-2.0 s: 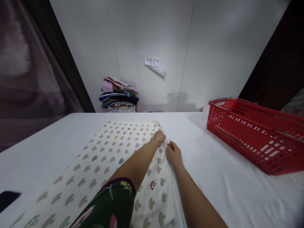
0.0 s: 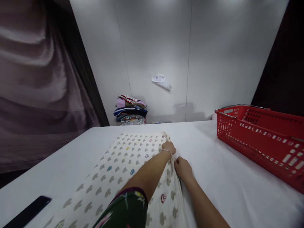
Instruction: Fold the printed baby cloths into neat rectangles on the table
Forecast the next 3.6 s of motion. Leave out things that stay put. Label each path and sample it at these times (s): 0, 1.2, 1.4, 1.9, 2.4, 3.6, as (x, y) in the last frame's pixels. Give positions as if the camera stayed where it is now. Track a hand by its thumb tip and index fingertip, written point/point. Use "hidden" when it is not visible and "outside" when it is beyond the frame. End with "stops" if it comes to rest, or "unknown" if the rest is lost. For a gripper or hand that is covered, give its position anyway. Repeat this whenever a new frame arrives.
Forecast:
left hand: (174, 149)/(171, 147) (174, 147)/(172, 144) (171, 146)/(171, 142) (169, 145)/(169, 138) (170, 146)/(169, 144) (172, 145)/(171, 142)
right hand: (177, 162)/(175, 164) (176, 160)/(174, 160) (176, 160)/(175, 158) (177, 161)/(175, 157) stops

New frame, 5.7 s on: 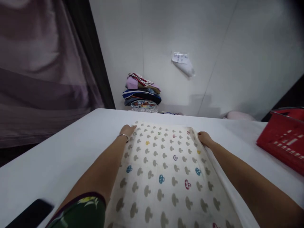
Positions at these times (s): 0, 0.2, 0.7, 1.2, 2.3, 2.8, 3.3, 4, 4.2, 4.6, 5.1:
right hand: (197, 135)/(195, 137) (197, 132)/(197, 135) (196, 131)/(196, 134) (192, 131)/(193, 133) (192, 130)/(193, 131) (191, 129)/(191, 128) (186, 129)/(184, 130) (186, 126)/(184, 127) (182, 129)/(180, 126) (179, 133)/(181, 128) (183, 134)/(187, 129)

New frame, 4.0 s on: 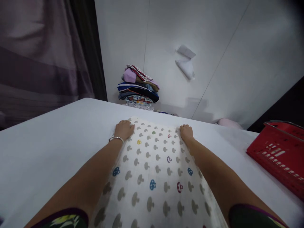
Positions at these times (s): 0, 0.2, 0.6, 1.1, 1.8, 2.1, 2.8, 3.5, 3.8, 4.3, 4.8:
cream mushroom-print baby cloth: (154, 170) (155, 171) (154, 170) (154, 170) (156, 177) (156, 177) (155, 199) (160, 199) (164, 205) (159, 199) (156, 192)
left hand: (133, 126)/(131, 126) (134, 126)/(131, 127) (134, 126)/(131, 125) (134, 126)/(131, 125) (128, 174)/(128, 156) (126, 202)/(127, 175) outside outside outside outside outside
right hand: (182, 129)/(180, 130) (178, 132)/(176, 129) (174, 136)/(177, 130) (179, 137)/(183, 132) (195, 200)/(196, 178) (205, 227)/(201, 196) outside outside outside outside outside

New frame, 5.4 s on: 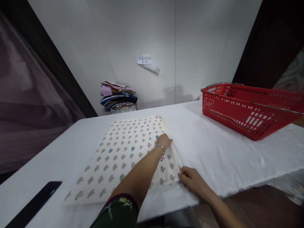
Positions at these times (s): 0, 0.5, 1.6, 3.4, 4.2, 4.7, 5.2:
right hand: (180, 175)/(184, 179) (181, 175)/(184, 180) (180, 175)/(183, 179) (173, 164)/(178, 171) (169, 140)/(170, 140) (173, 138)/(172, 139) (172, 137)/(173, 137)

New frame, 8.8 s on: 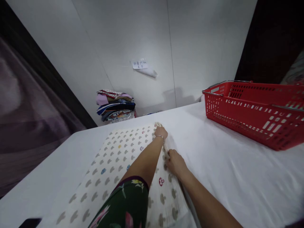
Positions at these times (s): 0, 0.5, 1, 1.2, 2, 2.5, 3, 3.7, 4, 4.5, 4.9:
left hand: (165, 132)/(163, 130) (165, 130)/(164, 129) (169, 131)/(167, 128) (169, 134)/(168, 132) (162, 135)/(164, 137) (165, 134)/(168, 133) (165, 131)/(166, 134) (168, 130)/(170, 132) (166, 130)/(167, 128) (167, 133)/(166, 129) (167, 132)/(166, 126)
right hand: (171, 160)/(168, 157) (172, 159)/(169, 155) (172, 160)/(170, 156) (173, 159)/(170, 155) (172, 159)/(169, 149) (172, 159)/(170, 147) (173, 159)/(171, 148) (177, 158)/(175, 150) (176, 158)/(174, 149) (174, 158)/(167, 146) (168, 161)/(167, 152)

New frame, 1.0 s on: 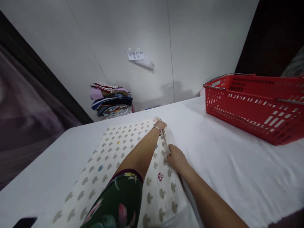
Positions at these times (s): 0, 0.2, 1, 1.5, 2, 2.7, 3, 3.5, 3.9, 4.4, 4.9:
left hand: (168, 126)/(166, 124) (168, 130)/(166, 128) (160, 131)/(163, 133) (163, 130)/(167, 129) (164, 127)/(165, 129) (166, 126)/(169, 127) (164, 126)/(166, 124) (166, 128)/(165, 124) (166, 128)/(165, 121) (164, 136)/(162, 129) (104, 181)/(103, 170)
right hand: (171, 156)/(169, 152) (172, 156)/(169, 151) (171, 156)/(168, 145) (171, 155)/(169, 143) (172, 155)/(170, 144) (176, 154)/(174, 146) (175, 154)/(173, 145) (173, 154)/(166, 142) (167, 157)/(166, 148) stops

